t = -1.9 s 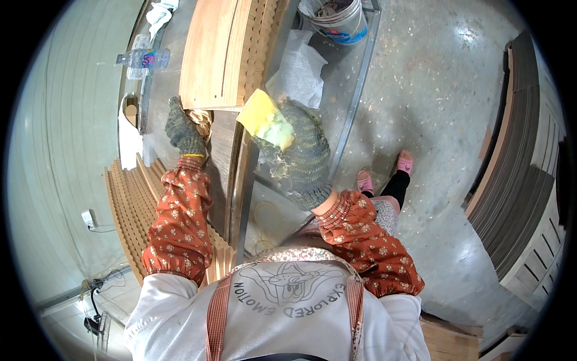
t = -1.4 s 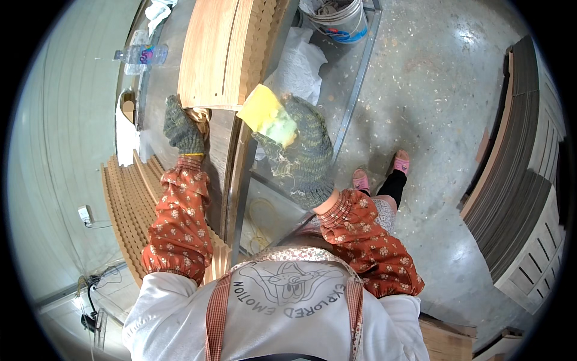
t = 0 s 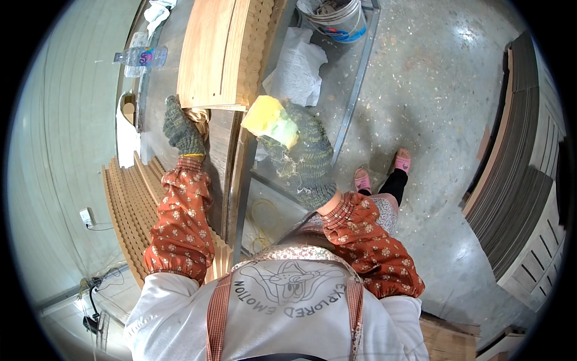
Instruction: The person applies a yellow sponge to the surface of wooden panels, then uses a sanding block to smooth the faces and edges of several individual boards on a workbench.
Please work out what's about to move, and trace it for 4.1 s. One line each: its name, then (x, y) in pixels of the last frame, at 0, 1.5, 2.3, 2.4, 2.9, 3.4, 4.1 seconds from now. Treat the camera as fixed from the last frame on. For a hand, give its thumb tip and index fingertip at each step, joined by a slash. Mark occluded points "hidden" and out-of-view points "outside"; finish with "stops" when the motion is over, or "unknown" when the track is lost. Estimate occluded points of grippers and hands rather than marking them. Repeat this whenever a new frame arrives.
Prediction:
yellow sponge: (270, 122) (504, 53) outside outside hidden hidden outside
crumpled beige rag: (198, 120) (318, 170) (236, 128) (233, 135) (217, 53) (262, 209) (254, 95)
grooved wooden panel: (210, 49) (210, 49) (210, 49) (210, 49) (210, 49) (210, 49) (208, 35)
stack of wooden panels: (252, 52) (252, 52) (252, 52) (252, 52) (252, 52) (252, 52) (233, 32)
left hand: (179, 108)/(172, 97) (296, 165)/(288, 159) (241, 103)/(225, 120) (237, 121)/(227, 131) (222, 52)/(192, 64) (254, 197)/(251, 202) (245, 101)/(247, 123)
right hand: (263, 140)/(285, 104) (498, 81)/(499, 46) outside outside outside outside (194, 35)/(179, 42)

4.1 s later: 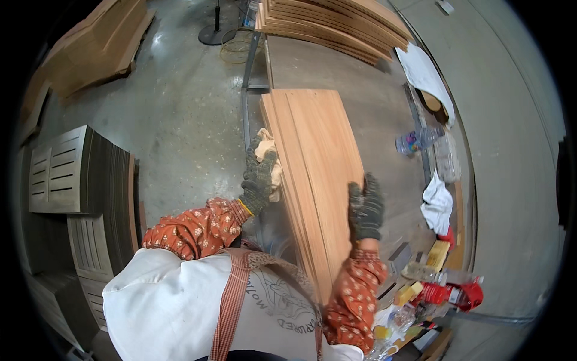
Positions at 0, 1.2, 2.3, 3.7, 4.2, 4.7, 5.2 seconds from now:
crumpled beige rag: (268, 158) (285, 54) (288, 51) (244, 81) (266, 65) (246, 67) (251, 76)
flat black scraper blade: (387, 292) (387, 292) (387, 292) (387, 292) (432, 243) (371, 50) (323, 24)
grooved wooden panel: (325, 190) (320, 165) (338, 167) (344, 148) stops
stack of wooden panels: (302, 199) (297, 173) (316, 172) (313, 157) stops
left hand: (269, 151)/(262, 137) (290, 59)/(288, 45) (288, 61)/(292, 40) (252, 57)/(257, 60) (256, 72)/(259, 57) (278, 90)/(314, 74) (290, 100)/(316, 85)
right hand: (356, 189)/(372, 180) (347, 173)/(367, 164) (362, 254)/(380, 247) (378, 288)/(392, 286) (407, 260)/(415, 254) (372, 99)/(368, 92) (329, 59)/(328, 57)

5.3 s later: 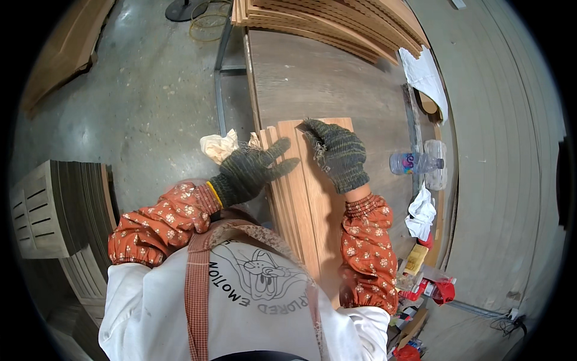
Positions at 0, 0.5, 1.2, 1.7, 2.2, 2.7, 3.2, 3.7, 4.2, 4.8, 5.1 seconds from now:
crumpled beige rag: (220, 146) (215, 151) (213, 148) (213, 143) (208, 144) (200, 145) (188, 140) (186, 133) (225, 216) stops
flat black scraper blade: (304, 127) (293, 146) (289, 138) (299, 159) (294, 160) (311, 236) (312, 283) (315, 299) (321, 281) (311, 259) (317, 276)
left hand: (266, 169)/(293, 158) (264, 171)/(289, 160) (259, 166)/(285, 154) (260, 159)/(283, 145) (256, 156)/(278, 139) (254, 146)/(275, 121) (244, 135)/(265, 108) (240, 127)/(260, 103) (259, 216)/(296, 206) (266, 219)/(294, 205) (265, 218)/(293, 203)
right hand: (309, 134)/(307, 124) (306, 149)/(301, 140) (304, 146)/(298, 130) (310, 166)/(304, 151) (301, 163)/(298, 151) (319, 244)/(312, 228) (315, 288)/(316, 277) (319, 308)/(318, 296) (323, 281)/(321, 269) (314, 254)/(308, 241) (320, 276)/(315, 264)

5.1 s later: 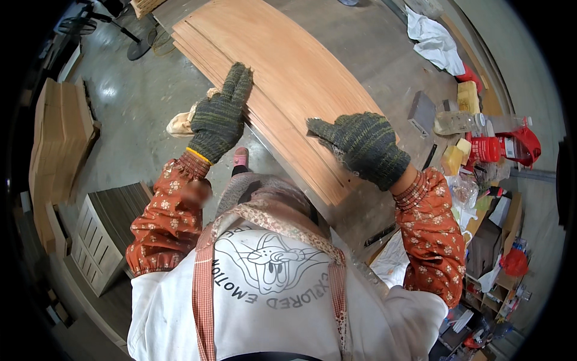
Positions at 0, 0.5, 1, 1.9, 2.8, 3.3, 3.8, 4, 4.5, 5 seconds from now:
crumpled beige rag: (182, 122) (235, 154) (191, 127) (202, 140) (161, 85) (174, 92) (172, 94) (170, 95) (176, 94) (166, 101)
flat black scraper blade: (313, 132) (333, 106) (310, 105) hidden (293, 99) (260, 91) (275, 109) (290, 126) (316, 147) (332, 175)
left hand: (234, 109)/(246, 72) (273, 167)/(293, 153) (259, 134)/(277, 107) (269, 153)/(276, 142) (229, 53)/(217, 39) (224, 58)/(221, 50) (218, 54)/(215, 53) (216, 55)/(213, 55) (223, 54)/(219, 54) (214, 59)/(210, 59)
right hand: (333, 142)/(313, 126) (339, 117)/(333, 101) (326, 116)/(313, 104) (304, 136)/(298, 119) (310, 108)/(298, 92) (275, 92)/(269, 85) (294, 112)/(278, 99) (311, 133)/(292, 113) (336, 160)/(315, 134) (352, 194)/(332, 162)

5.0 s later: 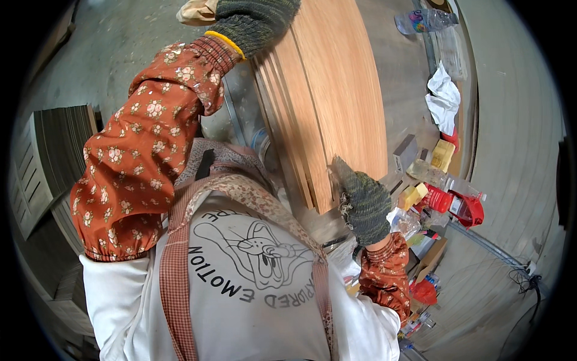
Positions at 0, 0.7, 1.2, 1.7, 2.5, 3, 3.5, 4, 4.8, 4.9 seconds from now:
crumpled beige rag: (197, 12) (198, 10) (196, 12) (202, 12) (201, 9) (217, 23) (256, 139) (203, 74) (119, 101) (119, 79)
flat black scraper blade: (333, 168) (336, 163) (338, 196) (341, 198) (350, 194) (356, 172) (360, 153) (280, 164) outside outside
grooved wooden panel: (341, 90) (341, 90) (341, 90) (341, 90) (329, 64) (327, 71) (317, 77) (288, 67) (253, 31) (255, 26)
left hand: outside (286, 2)/outside (287, 1)/outside (292, 5)/outside (273, 2)/outside (283, 19)/(278, 15) (278, 123)/(278, 112) (250, 50)/(254, 42) (127, 77)/(140, 64) (122, 60)/(133, 47)
right hand: (342, 191)/(340, 157) (348, 187)/(346, 156) (351, 213)/(347, 185) (350, 211)/(346, 188) (338, 203)/(359, 178) (361, 174)/(376, 153) (361, 152)/(370, 142) (280, 163)/(298, 148) (257, 3)/outside outside

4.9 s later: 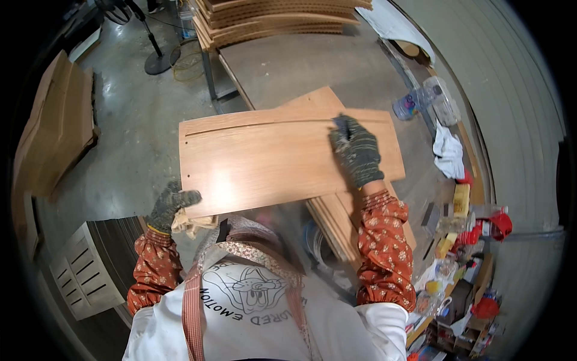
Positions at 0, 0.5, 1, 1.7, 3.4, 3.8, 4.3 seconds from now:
crumpled beige rag: (194, 222) (187, 185) (217, 94) (249, 92) stops
flat black scraper blade: (340, 123) (377, 132) (401, 220) (340, 92) (331, 97) (343, 116) (339, 112)
grooved wooden panel: (290, 158) (288, 152) (324, 172) (332, 175) stops
left hand: (191, 206)/(195, 194) (192, 154)/(190, 147) (274, 93)/(269, 84) (310, 98)/(303, 92) (306, 93)/(302, 92) stops
right hand: (334, 131)/(338, 121) (375, 133)/(379, 131) (397, 216)/(401, 214) (346, 95)/(347, 92) (334, 97)/(335, 95) (348, 119)/(346, 113) (344, 113)/(341, 112)

